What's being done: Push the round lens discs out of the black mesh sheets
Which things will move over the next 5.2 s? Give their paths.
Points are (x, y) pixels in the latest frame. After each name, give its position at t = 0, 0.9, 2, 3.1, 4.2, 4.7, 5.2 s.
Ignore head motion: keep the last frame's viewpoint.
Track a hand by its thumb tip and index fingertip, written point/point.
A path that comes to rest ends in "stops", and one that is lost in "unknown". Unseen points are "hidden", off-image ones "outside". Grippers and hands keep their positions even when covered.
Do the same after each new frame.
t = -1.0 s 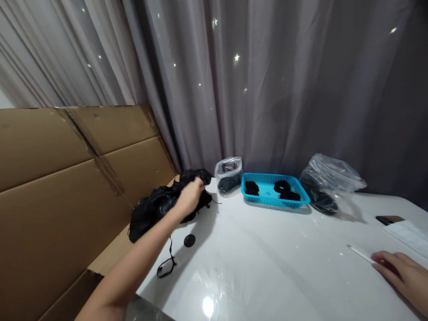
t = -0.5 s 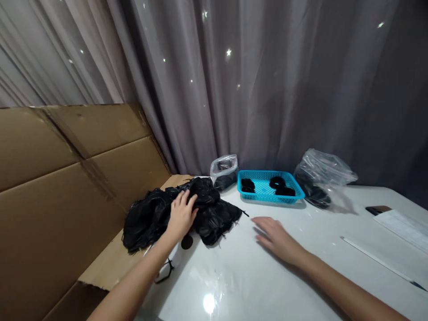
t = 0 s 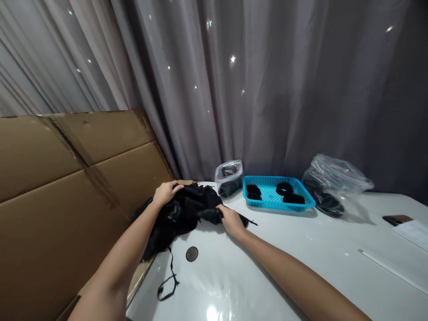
white pen-shaped tool: (395, 271) (395, 271) (395, 271) hidden hidden (331, 238) (323, 240)
black mesh sheet with round lenses: hidden hidden hidden (330, 307) (305, 278) (299, 286) (299, 286)
pile of black mesh sheets: (185, 214) (184, 225) (170, 227) (173, 220) stops
left hand: (181, 186)/(178, 188) (191, 232)/(187, 229) (192, 214)/(203, 208) (243, 226)/(241, 233) (266, 250)/(267, 235) (266, 270)/(268, 245) (298, 293)/(293, 255)
right hand: (225, 216)/(216, 210) (214, 263)/(207, 235) (196, 224)/(194, 196) (363, 259)/(379, 264) unknown

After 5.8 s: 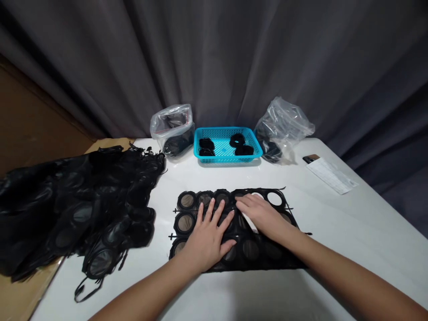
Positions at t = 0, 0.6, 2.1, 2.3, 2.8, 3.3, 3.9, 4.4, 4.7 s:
white pen-shaped tool: (249, 221) (237, 199) (213, 199) (212, 200) (211, 190) (191, 201) (191, 202) (213, 178) (191, 228)
bunch of black lens discs: hidden hidden hidden hidden (195, 194) hidden hidden (201, 175) (201, 179)
left hand: (233, 241)/(235, 212) (224, 247)/(221, 216) (204, 244)/(202, 216) (204, 244)/(201, 216) (198, 242)/(189, 217) (194, 244)/(187, 220) (193, 243)/(185, 220) (191, 246)/(183, 223) (183, 264)/(183, 243)
right hand: (244, 204)/(241, 205) (224, 203)/(222, 205) (205, 206)/(204, 207) (202, 210)/(202, 212) (201, 189)/(201, 192) (185, 209)/(185, 210) (185, 210)/(186, 211) (201, 181)/(201, 184) (185, 230)/(184, 233)

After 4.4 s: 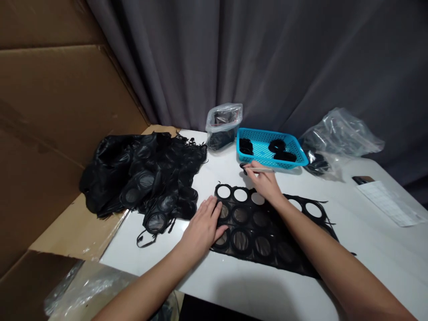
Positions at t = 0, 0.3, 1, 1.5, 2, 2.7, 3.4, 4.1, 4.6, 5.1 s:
white pen-shaped tool: (261, 169) (239, 207) (237, 210) (259, 187) (260, 212) (277, 202) (282, 215) (313, 221) (307, 219) (307, 223)
bunch of black lens discs: (244, 166) (244, 169) (244, 178) (243, 185) (248, 190) (254, 198) hidden hidden hidden hidden
left hand: (225, 228)/(222, 205) (219, 240)/(221, 222) (220, 241)/(221, 223) (218, 240)/(220, 223) (236, 247)/(240, 226) (234, 246)/(239, 226) (249, 246)/(257, 226) (262, 242)/(270, 225) (268, 249)/(282, 232) (268, 249)/(283, 232)
right hand: (244, 171)/(242, 174) (226, 210)/(224, 213) (224, 217)/(228, 221) (247, 186)/(244, 189) (245, 217)/(242, 218) (261, 200)/(257, 202) (266, 220)/(267, 223) (292, 216)/(286, 217) (288, 223)/(291, 228) (287, 225)/(288, 229)

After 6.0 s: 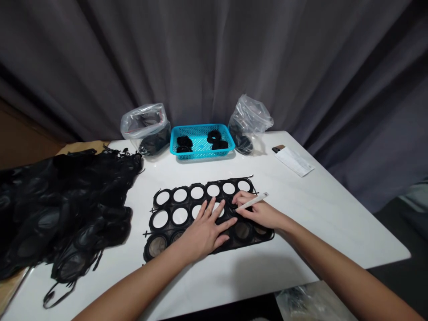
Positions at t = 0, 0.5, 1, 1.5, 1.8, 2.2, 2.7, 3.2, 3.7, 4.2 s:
white pen-shaped tool: (252, 202) (252, 202) (268, 191) (270, 198) (268, 200) (260, 218) (319, 190) (287, 228) (275, 242) (274, 227)
bunch of black lens discs: hidden hidden (249, 185) hidden hidden hidden (289, 192) (293, 195) stops
left hand: (226, 237)/(237, 219) (225, 236)/(238, 219) (225, 236)/(237, 219) (243, 234)/(252, 216) (243, 234)/(253, 215) (242, 233)/(254, 216) (246, 234)/(254, 217) (245, 255)/(260, 236) (245, 253)/(261, 236) (234, 268)/(244, 241)
right hand: (238, 209)/(241, 213) (238, 209)/(242, 212) (253, 190)/(248, 190) (254, 205)/(253, 207) (254, 205)/(257, 209) (254, 205)/(250, 207) (298, 190)/(301, 194) (265, 229)/(269, 235) (265, 234)/(256, 231) (254, 226)/(249, 227)

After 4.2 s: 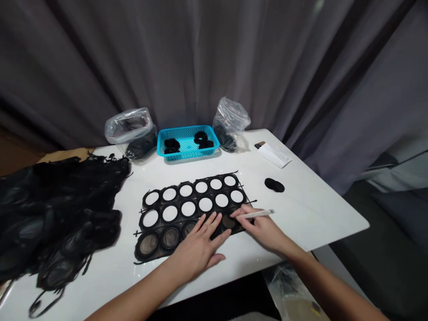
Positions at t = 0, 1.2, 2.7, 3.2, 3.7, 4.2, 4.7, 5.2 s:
white pen-shaped tool: (256, 214) (246, 212) (215, 221) (206, 231) (206, 265) (189, 232) (186, 239) (190, 220)
bunch of black lens discs: hidden hidden hidden hidden hidden (165, 240) (170, 230) (174, 221)
left hand: (223, 257)/(231, 231) (209, 267)/(217, 237) (194, 273)/(198, 242) (189, 281)/(194, 251) (188, 278)/(195, 249) (174, 284)/(174, 255) (170, 289)/(172, 261) (169, 288)/(173, 261)
right hand: (239, 215)/(235, 218) (230, 211)/(227, 214) (201, 225)/(200, 228) (192, 242)/(194, 244) (198, 247)/(192, 249) (174, 239)/(175, 244) (171, 252)/(174, 254) (184, 218)/(181, 220)

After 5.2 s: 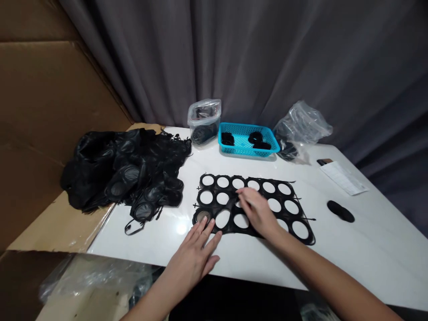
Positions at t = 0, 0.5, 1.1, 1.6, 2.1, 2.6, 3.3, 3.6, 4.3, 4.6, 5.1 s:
white pen-shaped tool: (246, 204) (220, 215) (219, 218) (273, 189) (427, 233) (343, 234) (344, 217) (333, 200) (313, 216) (344, 179) (309, 182)
bunch of black lens discs: (233, 200) hidden hidden (242, 192) (361, 217) (373, 221) stops
left hand: (214, 254)/(222, 233) (204, 253)/(203, 232) (202, 252)/(204, 232) (201, 248)/(203, 231) (248, 229)/(254, 226) (289, 244)/(301, 230) (287, 244)/(300, 231) (289, 233)/(297, 214) (284, 226)/(292, 208) (284, 226)/(290, 209) (283, 211)/(287, 195)
right hand: (241, 201)/(236, 201) (207, 220)/(207, 224) (206, 226)/(205, 229) (251, 189)/(257, 195) (385, 215)/(376, 219) (315, 226)/(314, 232) (336, 211)/(328, 210) (312, 198)/(309, 203) (299, 208)/(294, 207) (325, 177)/(325, 182) (292, 184)/(290, 187)

